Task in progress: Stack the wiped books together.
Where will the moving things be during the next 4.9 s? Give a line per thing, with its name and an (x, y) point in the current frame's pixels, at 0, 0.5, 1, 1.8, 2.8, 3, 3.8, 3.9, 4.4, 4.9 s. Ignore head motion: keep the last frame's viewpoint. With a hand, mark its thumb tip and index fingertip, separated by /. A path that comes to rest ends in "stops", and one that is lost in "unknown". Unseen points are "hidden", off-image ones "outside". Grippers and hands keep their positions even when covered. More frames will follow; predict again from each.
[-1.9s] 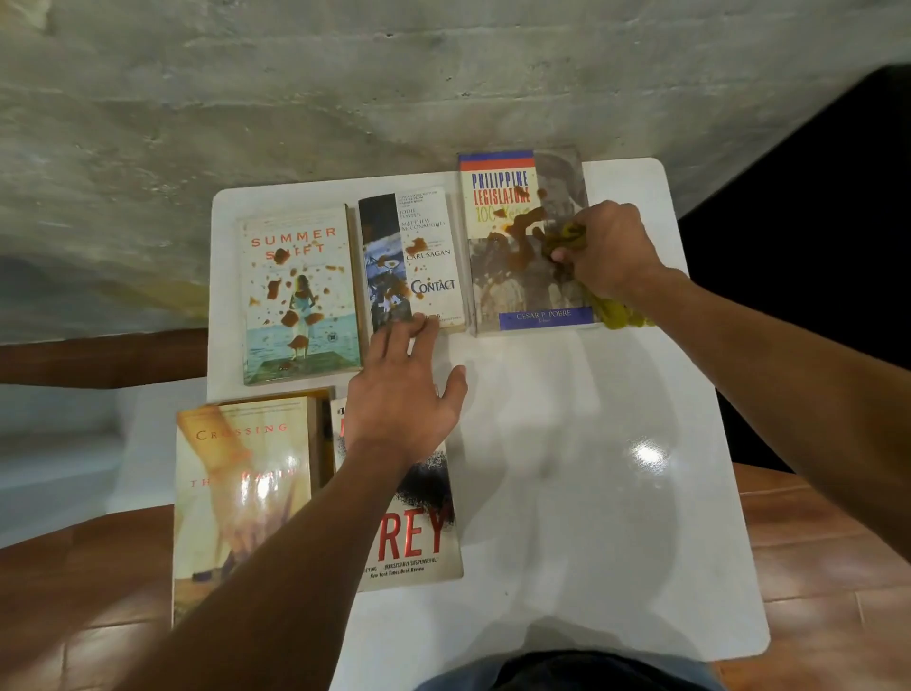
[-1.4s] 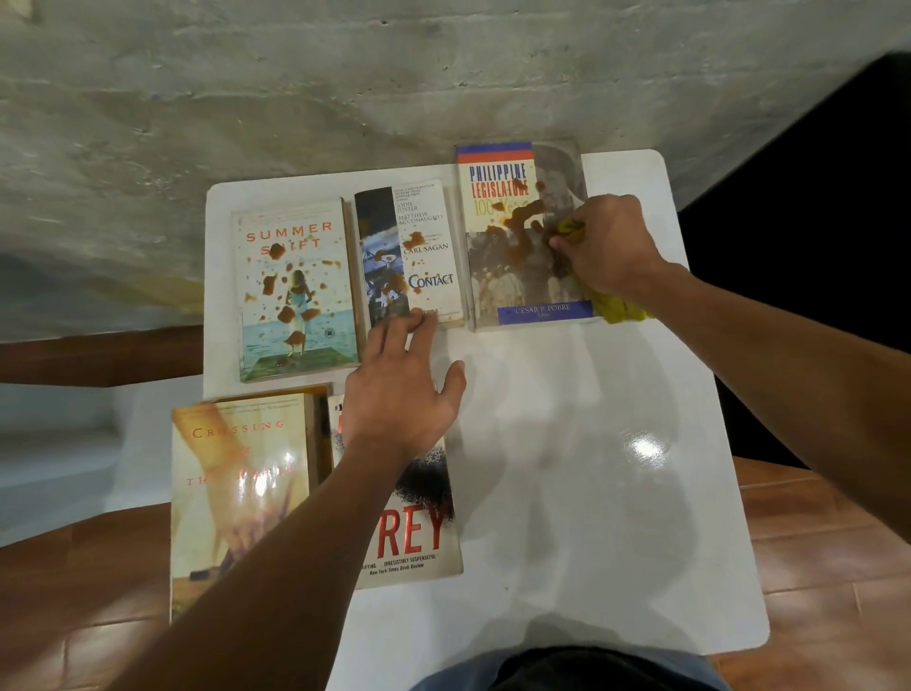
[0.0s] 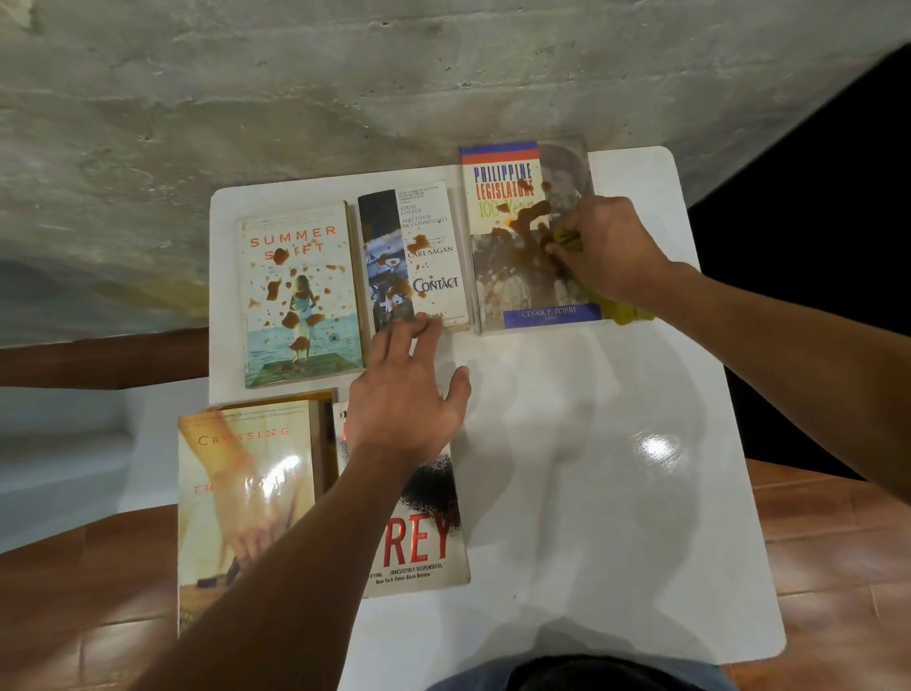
yellow-green cloth: (606, 289) (592, 292) (590, 291) (593, 284) (597, 252) (597, 249) (592, 260) (600, 268) (592, 249) (592, 251)
right hand: (548, 241)/(561, 231) (545, 237)/(552, 233) (543, 239)/(549, 226) (552, 225)/(560, 216) (549, 185)/(551, 176) (553, 186)/(548, 176) (552, 212)/(544, 199) (552, 242)/(545, 204) (566, 203)/(573, 197) (559, 199)/(572, 177)

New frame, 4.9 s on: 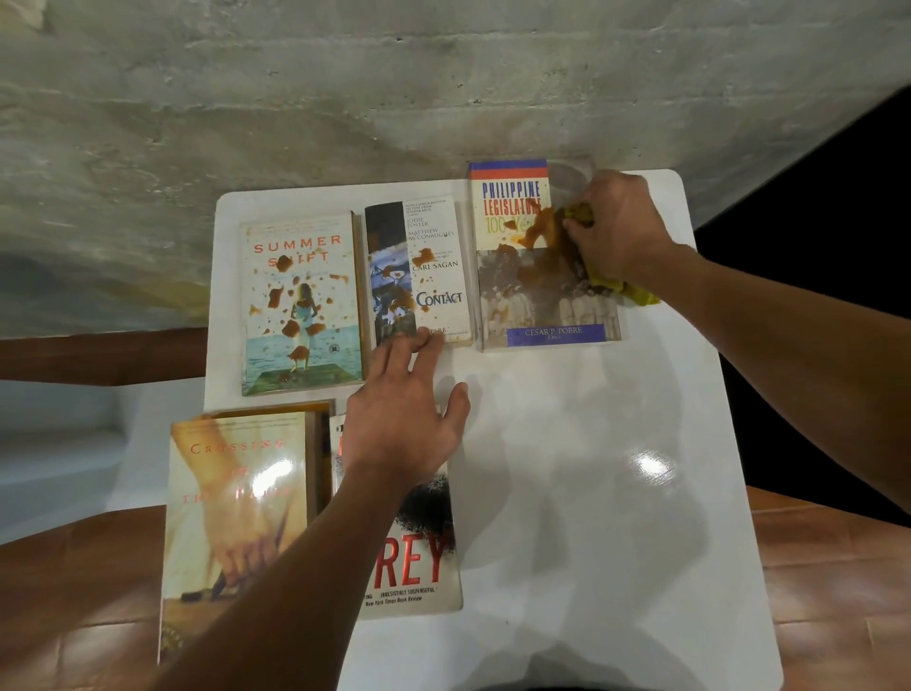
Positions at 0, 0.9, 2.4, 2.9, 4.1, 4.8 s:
yellow-green cloth: (598, 269) (598, 275) (604, 310) (618, 240) (584, 256) (590, 259)
right hand: (566, 216)/(580, 195) (559, 231)/(568, 209) (578, 286)/(575, 275) (586, 183)/(589, 165) (539, 217)/(545, 188) (542, 224)/(547, 204)

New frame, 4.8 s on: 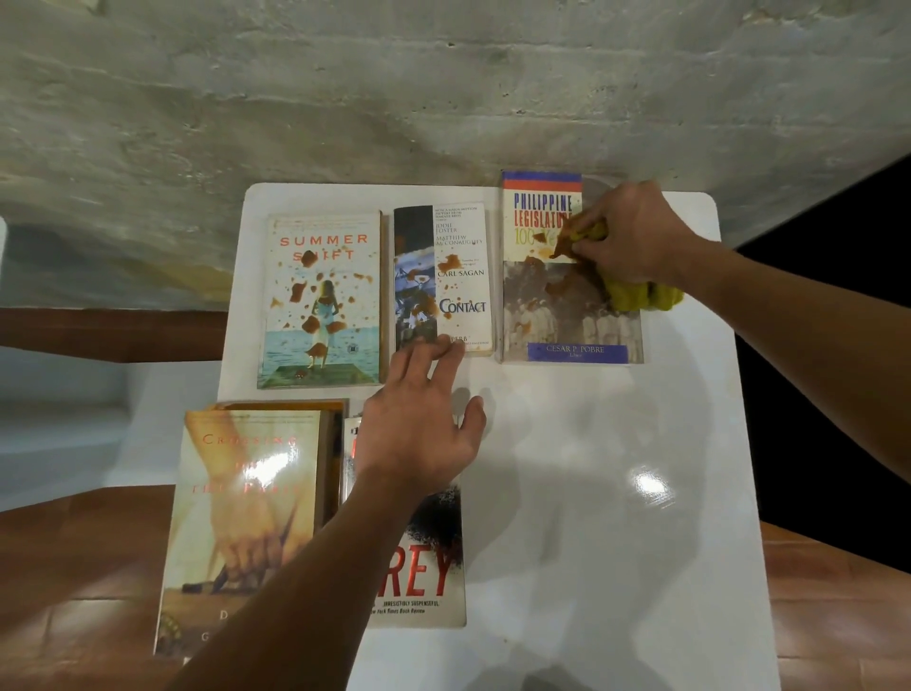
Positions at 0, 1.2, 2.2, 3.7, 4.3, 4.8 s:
yellow-green cloth: (618, 281) (624, 256) (634, 273) (618, 296) (668, 245) (586, 321)
right hand: (572, 241)/(577, 221) (584, 202)/(583, 195) (600, 235)/(592, 221) (562, 256)/(571, 229) (619, 173)/(632, 179) (555, 265)/(571, 246)

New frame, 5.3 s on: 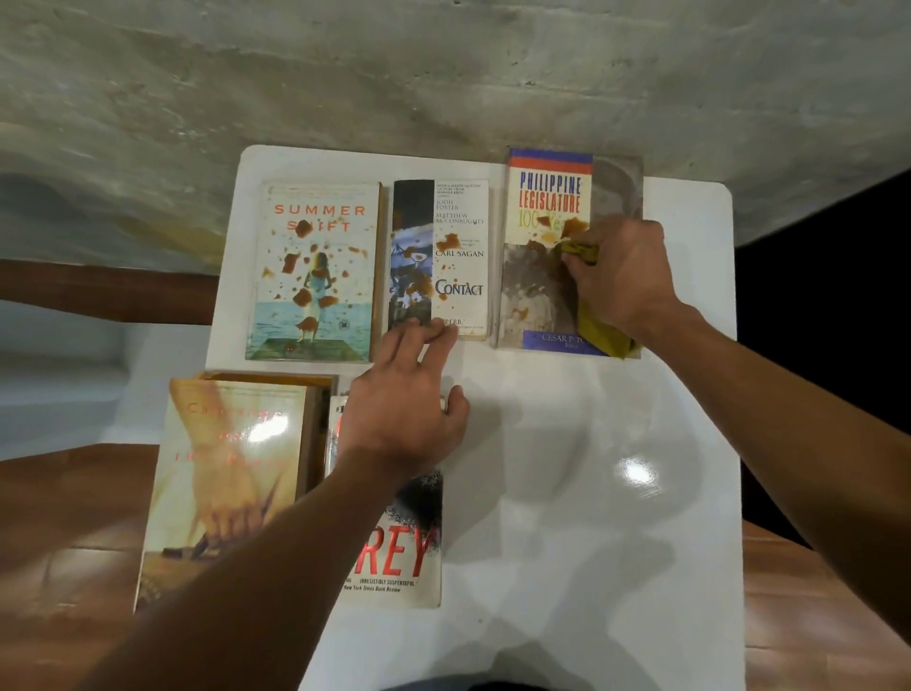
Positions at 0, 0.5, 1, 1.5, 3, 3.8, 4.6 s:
yellow-green cloth: (594, 309) (598, 311) (567, 330) (574, 333) (632, 285) (615, 293) (596, 278)
right hand: (562, 251)/(573, 235) (570, 252)/(580, 240) (535, 334)/(532, 313) (553, 299)/(556, 276) (606, 255)/(605, 232) (594, 244)/(598, 231) (563, 222)/(577, 205)

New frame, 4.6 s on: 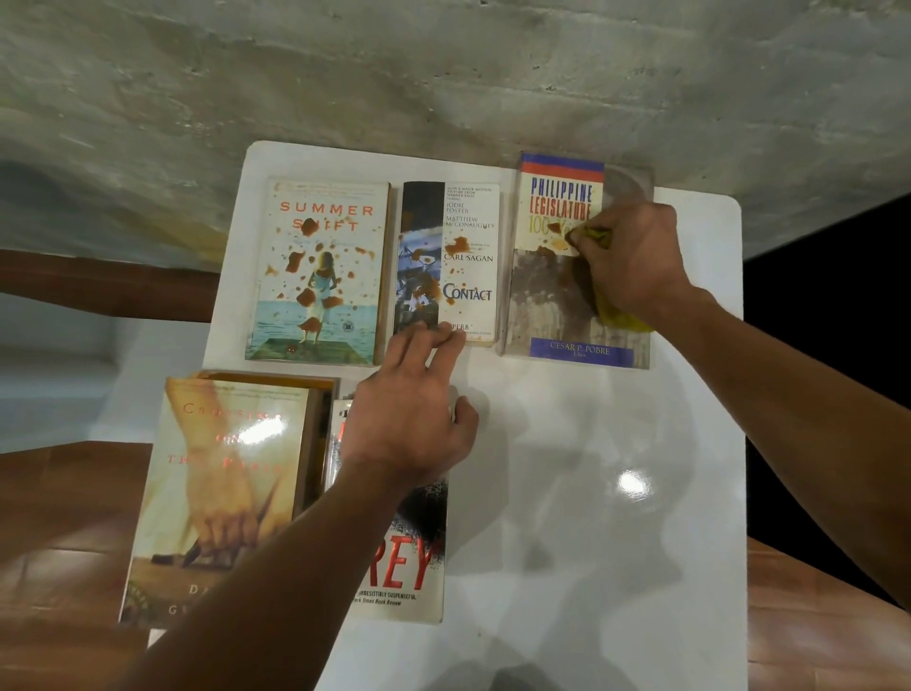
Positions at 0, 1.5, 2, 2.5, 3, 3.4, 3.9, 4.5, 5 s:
yellow-green cloth: (606, 288) (623, 283) (620, 325) (625, 281) (609, 270) (584, 272) (591, 280) (605, 273) (569, 258)
right hand: (576, 231)/(590, 214) (607, 222)/(608, 216) (602, 267)/(601, 261) (601, 208)/(608, 198) (567, 214)/(569, 197) (549, 244)/(548, 224) (561, 254)/(558, 232) (574, 215)/(580, 196) (534, 204)/(538, 198)

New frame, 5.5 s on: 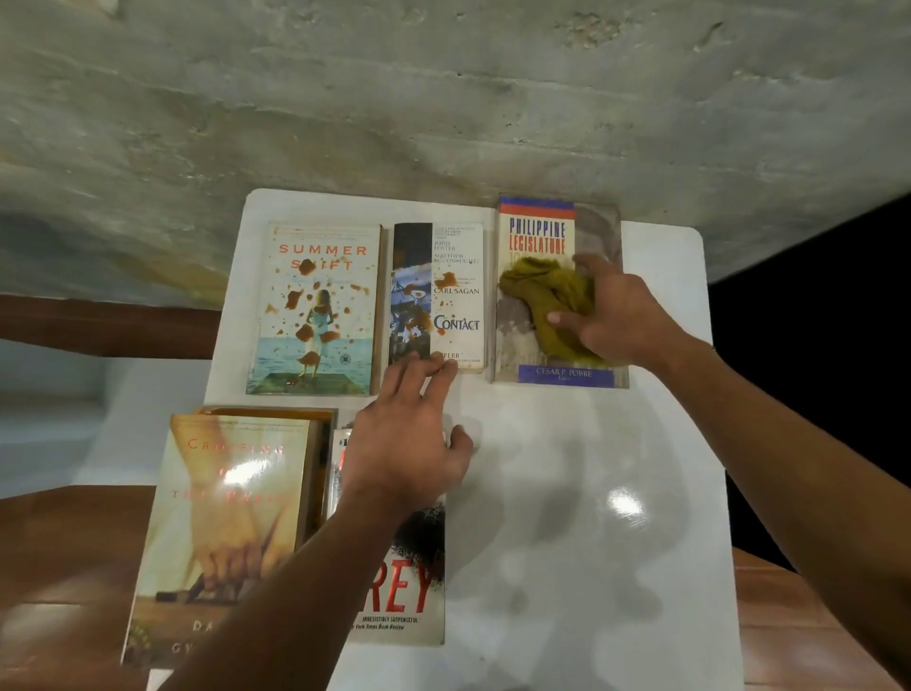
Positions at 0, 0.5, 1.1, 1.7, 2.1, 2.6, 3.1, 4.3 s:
yellow-green cloth: (551, 303) (600, 291) (890, 262) outside hidden hidden outside (563, 341)
left hand: (463, 421)/(448, 355) (475, 415)/(455, 359) outside/(849, 179) unknown
right hand: (545, 314)/(569, 261) (646, 259)/(613, 269) outside unknown

